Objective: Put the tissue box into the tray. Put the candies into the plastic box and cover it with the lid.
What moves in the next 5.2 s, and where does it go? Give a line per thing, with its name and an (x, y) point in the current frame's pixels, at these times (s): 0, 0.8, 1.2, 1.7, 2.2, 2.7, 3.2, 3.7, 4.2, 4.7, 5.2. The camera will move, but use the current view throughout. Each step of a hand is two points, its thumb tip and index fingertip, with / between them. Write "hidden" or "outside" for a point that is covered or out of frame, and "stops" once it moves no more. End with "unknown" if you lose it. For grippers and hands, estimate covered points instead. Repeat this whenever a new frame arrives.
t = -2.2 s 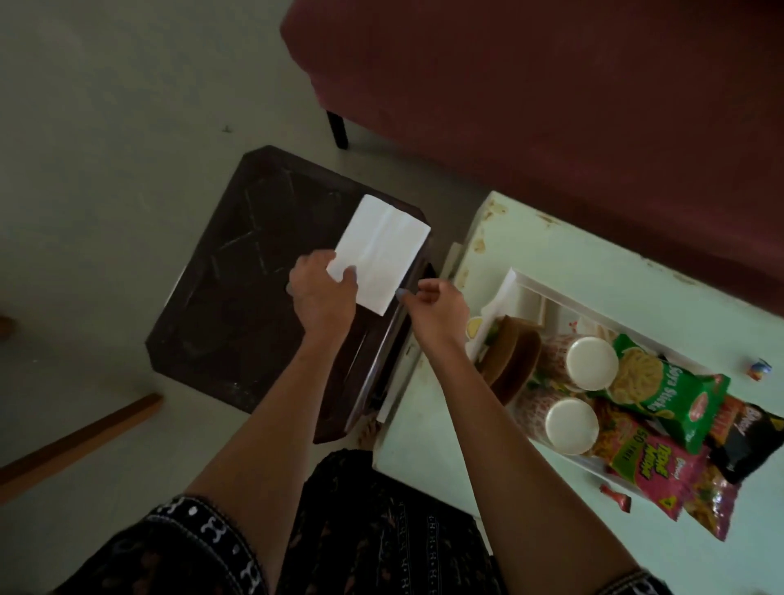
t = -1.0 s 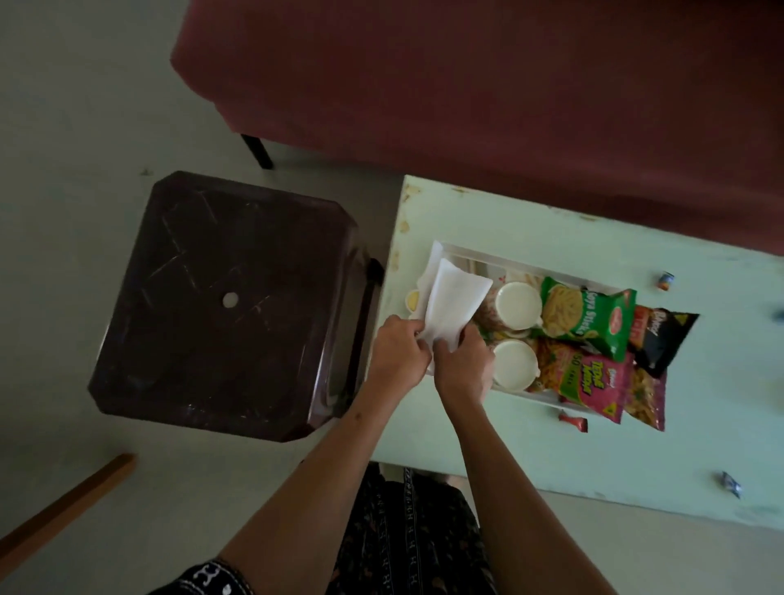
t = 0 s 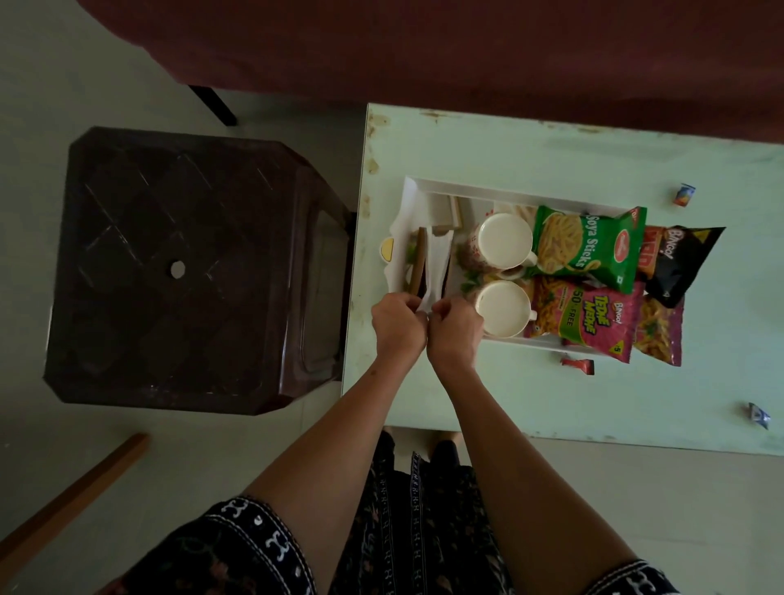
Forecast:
white folded tissues: (435, 267) (430, 281) (582, 307) stops
white tray with mugs and snacks: (514, 270) (514, 270) (514, 270) (514, 270) (519, 276) (507, 276) (575, 288) (666, 295) (663, 295) (656, 296) (655, 293)
left hand: (427, 306)/(425, 303) (408, 334)/(405, 321) (411, 364)/(394, 348) (394, 328)/(374, 321) (390, 258)/(366, 252) (395, 266)/(379, 245) (453, 290)/(437, 265) (542, 289)/(530, 265) (546, 295)/(542, 275) (554, 294)/(546, 272) (566, 312)/(553, 298)
right hand: (443, 317)/(438, 309) (432, 340)/(437, 322) (508, 418)/(508, 417) (682, 363)/(675, 363) (649, 306)/(622, 305) (634, 297)/(620, 296) (712, 309)/(710, 308) outside outside outside outside

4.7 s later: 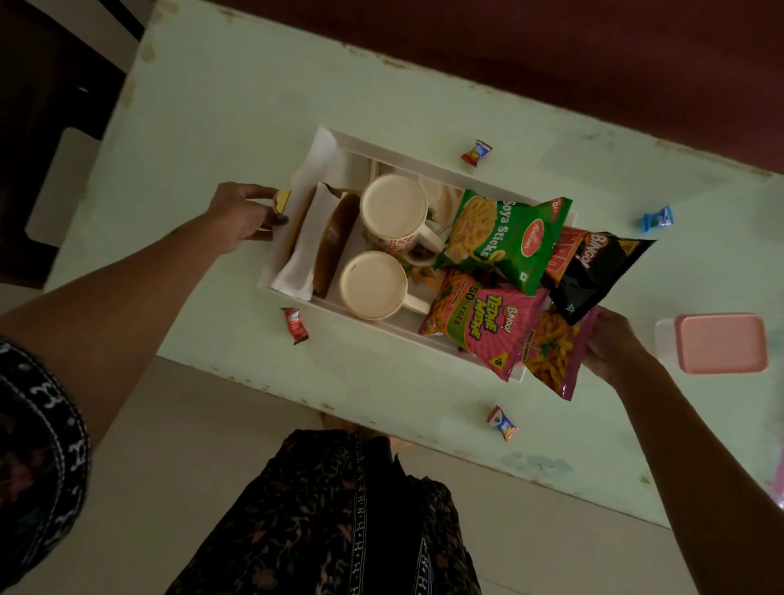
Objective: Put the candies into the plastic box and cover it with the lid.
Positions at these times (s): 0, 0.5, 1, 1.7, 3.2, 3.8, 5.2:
clear plastic box: (701, 345) (701, 345) (701, 345) (631, 383) (610, 392) stops
pink lid: (722, 343) (722, 343) (722, 343) (642, 379) (706, 379) stops
blue and orange wrapped candy: (502, 423) (502, 423) (502, 423) (502, 423) (502, 423) (509, 421) (598, 400)
red wrapped candy: (693, 464) (693, 464) (693, 464) (693, 464) (693, 464) (652, 459) (593, 367)
left hand: (284, 222)/(284, 196) (229, 218)/(212, 197) (526, 463)/(537, 450) (598, 386)/(583, 393) (575, 417)/(573, 432) (534, 428)/(517, 419) (316, 339)/(295, 315)
right hand: (563, 318)/(556, 314) (632, 339)/(630, 331) (681, 319)/(775, 315) (621, 387)/(673, 350) (660, 394)/(657, 387) (642, 462)/(642, 460) (640, 409)/(635, 392)

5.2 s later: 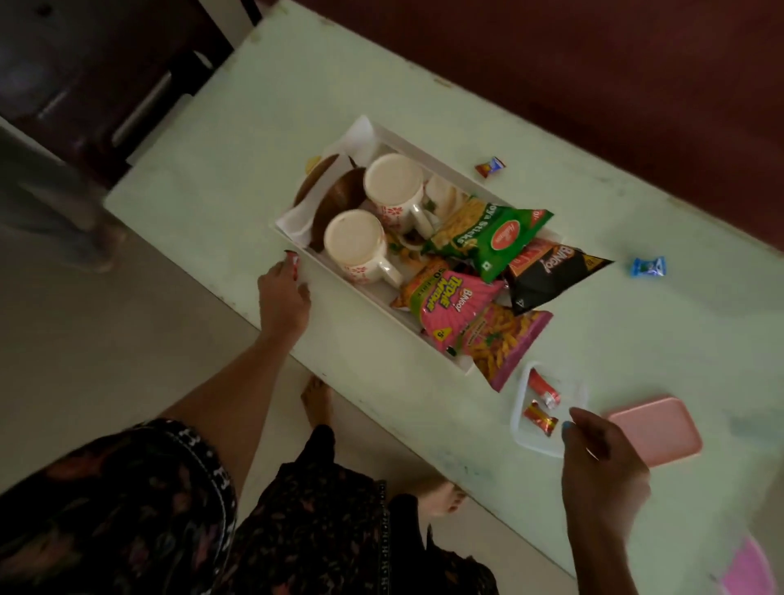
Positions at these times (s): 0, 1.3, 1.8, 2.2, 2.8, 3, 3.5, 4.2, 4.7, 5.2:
clear plastic box: (549, 410) (549, 410) (549, 410) (549, 410) (549, 410) (549, 410) (549, 410) (549, 410) (551, 411) (530, 405)
pink lid: (654, 433) (654, 433) (654, 433) (654, 433) (654, 433) (654, 433) (654, 433) (662, 429) (639, 443) (557, 406)
red wrapped candy: (292, 263) (568, 401) (568, 398) (568, 398) (568, 398) (568, 398) (568, 398) (568, 398) (568, 398) hidden
blue wrapped candy: (648, 266) (648, 266) (587, 306) (580, 317) (580, 315) (580, 315) (622, 379) (543, 410) (543, 410) hidden
blue and brown wrapped candy: (490, 167) (490, 167) (490, 167) (503, 162) (526, 153) (610, 159) (550, 428) hidden hidden hidden
left hand: (302, 285)/(291, 260) (567, 422)/(566, 406) (604, 311)/(604, 296) (519, 155)/(521, 143) (534, 151)/(535, 145) (603, 188)/(611, 179) (563, 424)/(568, 409) (530, 428)/(519, 389) (520, 424)/(521, 395) (494, 411)/(509, 387)
right hand: (570, 426)/(569, 407) (602, 297)/(641, 259) (597, 308)/(595, 299) (600, 326)/(586, 304) (600, 326)/(585, 312) (600, 329)/(585, 310) (617, 377)/(636, 368) (615, 417)/(696, 434) (614, 420)/(688, 433) (511, 407)/(586, 382)

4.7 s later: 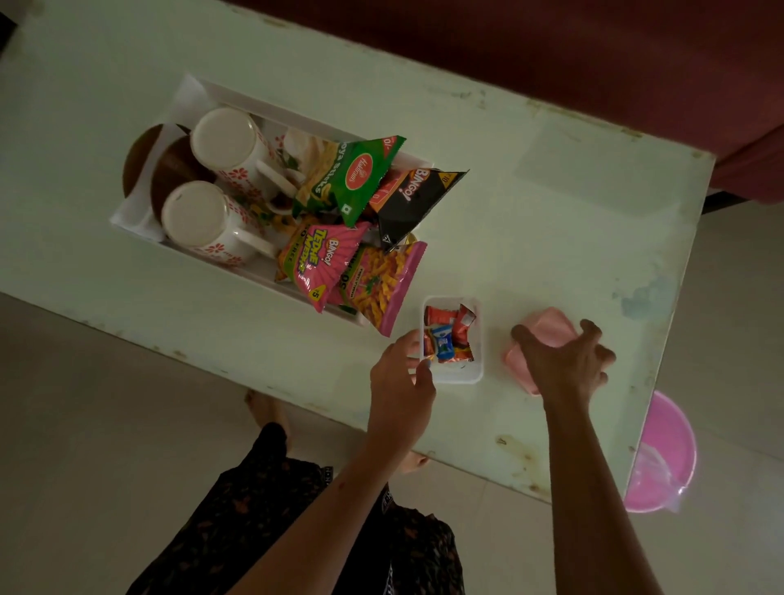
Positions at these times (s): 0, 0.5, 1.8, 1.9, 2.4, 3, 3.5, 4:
clear plastic box: (451, 340) (428, 340) (428, 374) (428, 373) (429, 374) (433, 381) (458, 289) (449, 269)
pink lid: (541, 346) (451, 333) (429, 371) (430, 371) (430, 371) (435, 380) (459, 288) (450, 267)
left hand: (422, 361)/(420, 333) (394, 357)/(405, 328) (410, 413)/(400, 319) (411, 411)/(399, 318) (411, 407)/(400, 316) (412, 410)/(403, 330) (359, 384)/(368, 359) (293, 362)/(314, 343)
right hand: (515, 332)/(583, 324) (408, 348)/(476, 302) (442, 404)/(455, 319) (443, 405)/(455, 319) (442, 407)/(459, 320) (459, 395)/(469, 364) (477, 307)/(484, 291) (466, 288)/(476, 277)

